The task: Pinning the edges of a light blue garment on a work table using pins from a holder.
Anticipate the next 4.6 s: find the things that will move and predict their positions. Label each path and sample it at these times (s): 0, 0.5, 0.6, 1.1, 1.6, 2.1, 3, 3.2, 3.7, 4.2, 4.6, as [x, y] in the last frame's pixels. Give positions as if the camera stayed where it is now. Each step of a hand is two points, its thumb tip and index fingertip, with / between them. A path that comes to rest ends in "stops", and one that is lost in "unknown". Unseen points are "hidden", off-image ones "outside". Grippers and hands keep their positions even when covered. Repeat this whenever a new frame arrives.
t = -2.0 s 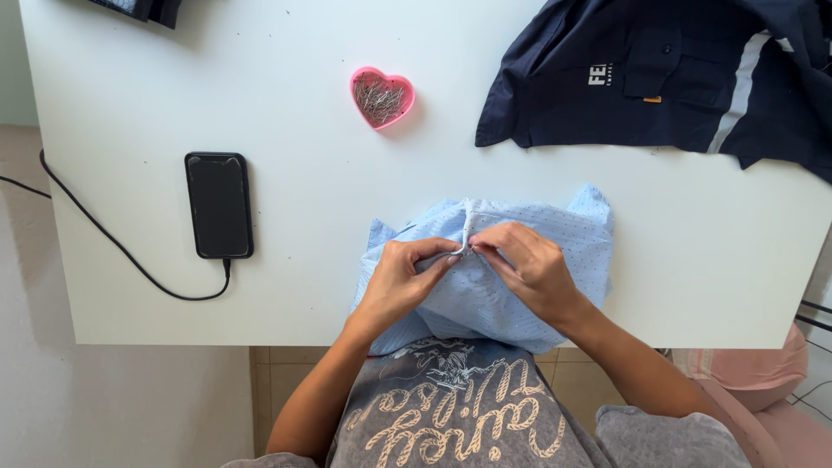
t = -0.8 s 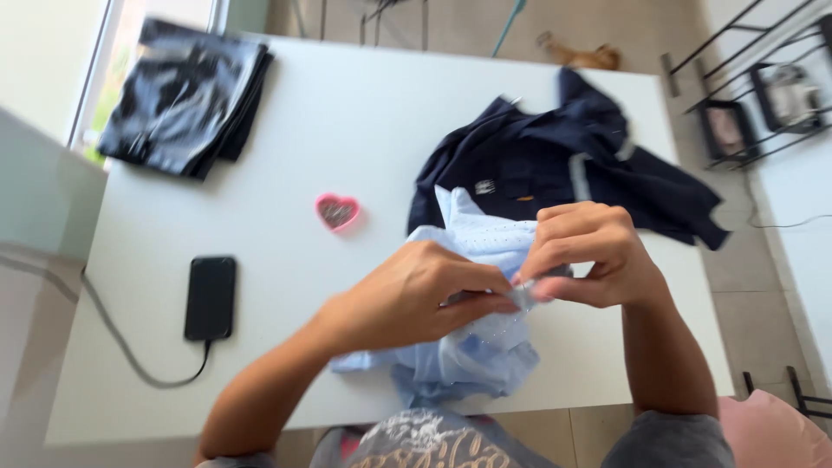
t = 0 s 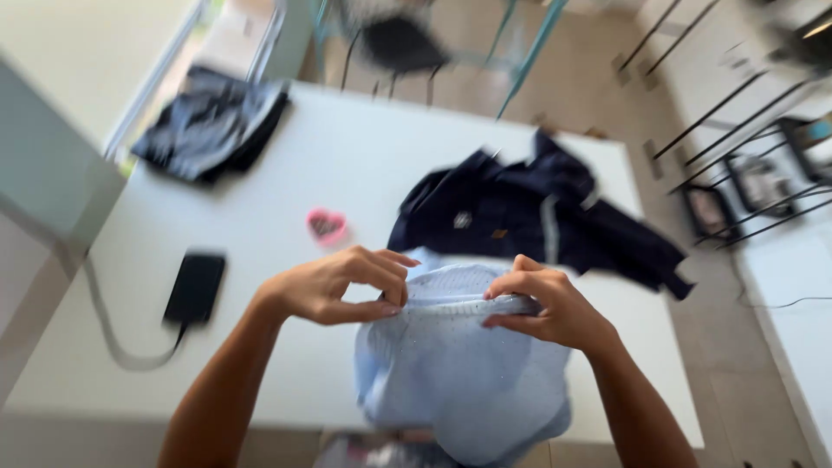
light blue shirt: [465, 358] [392, 327] [385, 310] [385, 281] [380, 277] [382, 277] [359, 286] [359, 286] [363, 287] [379, 273] [394, 281]
metal sewing pin: hidden hidden hidden hidden hidden hidden [329, 239] [330, 240] [327, 225] [340, 296] [347, 306]
left hand: [402, 312]/[384, 320] [358, 322]/[356, 320] [359, 321]/[359, 319] [347, 308]/[347, 299] [340, 302]/[339, 294] [337, 305]/[337, 304] [324, 303]/[332, 309] [326, 304]/[333, 311] stops
right hand: [491, 324]/[487, 298] [411, 311]/[408, 308] [389, 320]/[383, 298] [356, 304]/[360, 302] [361, 294]/[362, 290] [355, 300]/[358, 295] [336, 240]/[334, 231] [336, 243]/[340, 235] [332, 225]/[329, 223] [348, 291]/[345, 294] [356, 306]/[355, 305]

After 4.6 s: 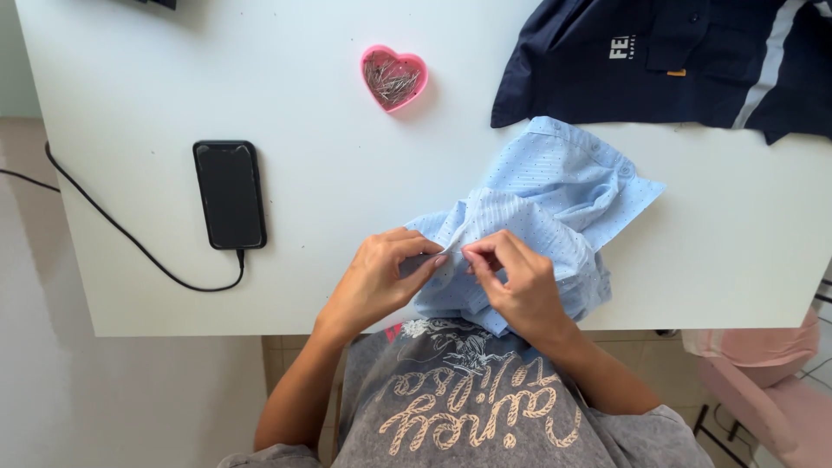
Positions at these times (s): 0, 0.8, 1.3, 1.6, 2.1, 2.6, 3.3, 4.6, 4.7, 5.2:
light blue shirt: [533, 224] [537, 226] [535, 227] [544, 237] [529, 277] [560, 303] outside [504, 360] [509, 391] [492, 413]
left hand: [439, 262]/[444, 260] [439, 265]/[445, 263] [444, 264]/[454, 266] [442, 274]/[451, 280] [452, 310]/[442, 288] [495, 342]/[505, 346] outside outside outside outside
right hand: [470, 252]/[469, 250] [466, 249]/[461, 256] [459, 262]/[455, 260] [468, 241]/[462, 235] [506, 305]/[517, 295] [535, 329]/[529, 315] outside [456, 347]/[467, 327] [453, 381]/[454, 352] [527, 466]/[533, 434]

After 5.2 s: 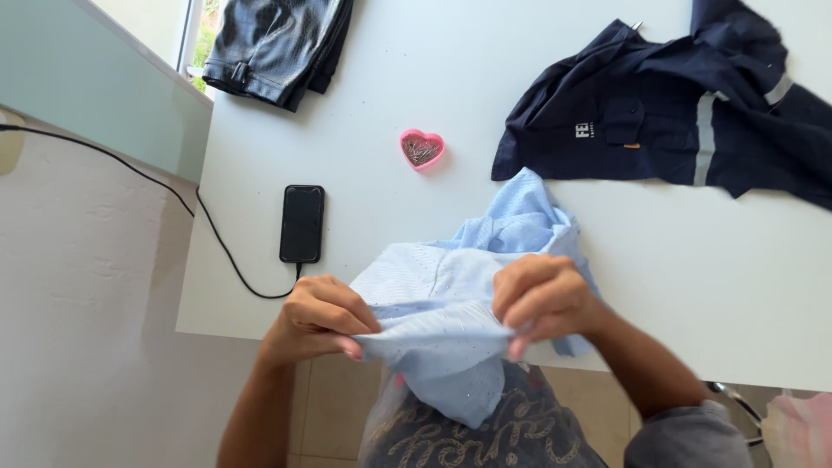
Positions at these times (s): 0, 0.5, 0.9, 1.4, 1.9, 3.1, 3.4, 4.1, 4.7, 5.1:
light blue shirt: [468, 296] [474, 301] [473, 282] [471, 279] [482, 277] [483, 269] [484, 268] [485, 273] [480, 270] [477, 271]
left hand: [363, 359]/[363, 351] [415, 360]/[355, 333] [431, 351]/[375, 323] [419, 310]/[421, 304] [430, 326]/[434, 328] [437, 305]/[436, 306] [434, 303]/[434, 306] [416, 302]/[421, 316] [408, 311]/[416, 328] [401, 312]/[407, 331]
right hand: [502, 357]/[507, 335] [526, 439]/[538, 412] [500, 366]/[501, 328] [500, 310]/[501, 300] [493, 278]/[500, 276] [452, 313]/[464, 297] [450, 312]/[455, 297] [449, 315]/[456, 298] [460, 319]/[464, 305] [470, 313]/[481, 315]

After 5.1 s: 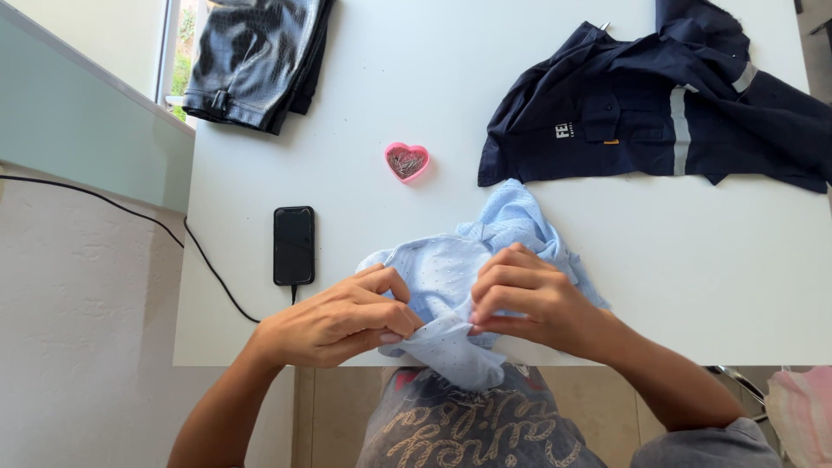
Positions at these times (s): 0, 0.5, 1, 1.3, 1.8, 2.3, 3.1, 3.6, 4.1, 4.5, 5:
light blue shirt: [471, 279] [468, 279] [464, 280] [470, 287] [475, 276] [470, 263] [465, 264] stops
left hand: [398, 329]/[407, 347] [405, 337]/[410, 352] [395, 343]/[404, 357] [411, 313]/[406, 320] [442, 315]/[444, 297] [445, 291]/[442, 293] [449, 316]/[443, 305] [457, 285]/[455, 282] [464, 285]/[467, 283] stops
right hand: [467, 322]/[478, 323] [471, 321]/[475, 313] [464, 308]/[470, 310] [518, 330]/[523, 328] [492, 302]/[492, 286] [486, 296]/[485, 280] [491, 290]/[483, 294] [481, 264]/[481, 262] [413, 174]/[410, 163] [412, 171]/[415, 165] [412, 166]/[408, 155]

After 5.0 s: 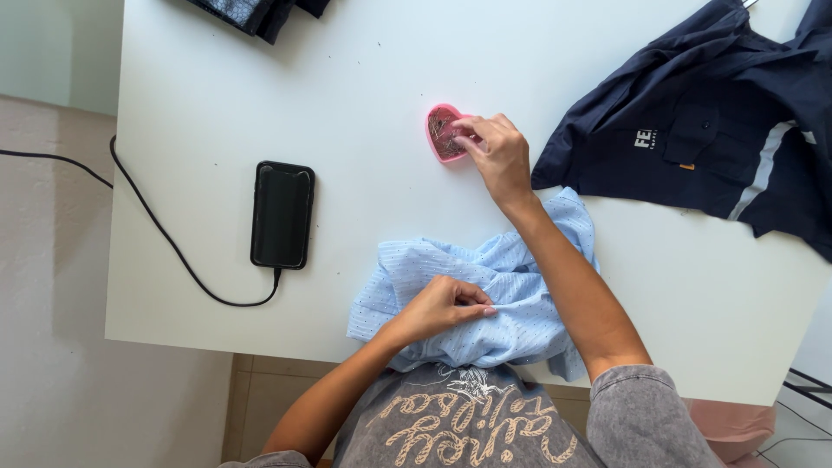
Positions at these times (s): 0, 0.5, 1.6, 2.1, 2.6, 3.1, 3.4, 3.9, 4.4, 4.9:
light blue shirt: [487, 289] [481, 290] [512, 298] [510, 300] [510, 301] [518, 304] [525, 315] [548, 336] [564, 396] outside
metal sewing pin: [451, 133] [476, 158] [507, 324] [499, 325] [499, 329] hidden hidden hidden hidden hidden
left hand: [490, 316]/[493, 312] [489, 318]/[494, 312] [499, 331]/[505, 326] [493, 334]/[499, 328] [492, 336]/[499, 334] [499, 341]/[512, 339] [492, 353]/[509, 355] [522, 409]/[524, 399] outside outside
right hand: [455, 141]/[455, 126] [486, 165]/[494, 155] [514, 328]/[517, 331] [504, 326]/[508, 325] [507, 324]/[508, 325] [527, 327]/[527, 320] [532, 343]/[533, 333] [554, 410]/[548, 383] [532, 450]/[535, 413] outside

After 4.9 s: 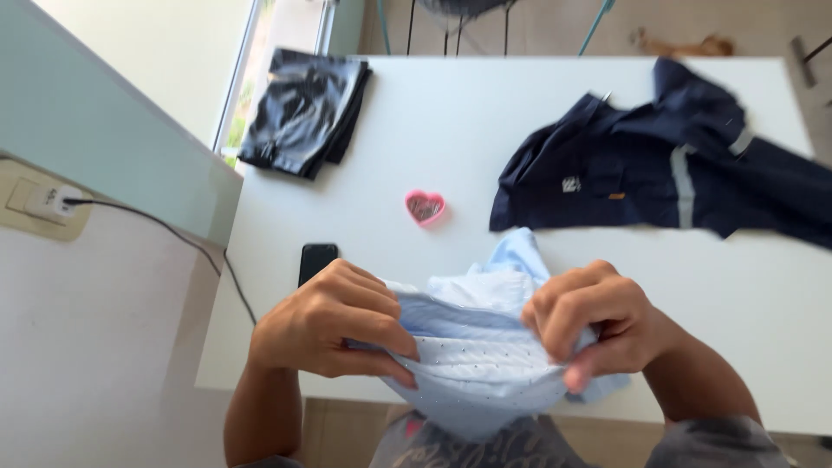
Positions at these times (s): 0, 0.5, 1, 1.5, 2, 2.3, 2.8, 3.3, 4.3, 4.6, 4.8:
light blue shirt: [481, 335] [484, 311] [473, 304] [484, 306] [479, 297] stops
left hand: [418, 373]/[417, 360] [450, 344]/[442, 341] [435, 332]/[431, 329] [448, 319]/[449, 321] [449, 327]/[432, 323] [452, 340]/[414, 334] [442, 348]/[416, 331] [437, 370]/[394, 346] [477, 324]/[473, 303] [472, 314]/[469, 316] [468, 318]/[469, 316]
right hand: [551, 382]/[547, 356] [509, 325]/[512, 306] [477, 320]/[480, 314] [541, 294]/[536, 312] [546, 322]/[549, 330] [543, 341]/[548, 342] [511, 367]/[524, 363] [516, 332]/[526, 329] [511, 302]/[522, 293] [492, 320]/[487, 296] [485, 309]/[488, 304]

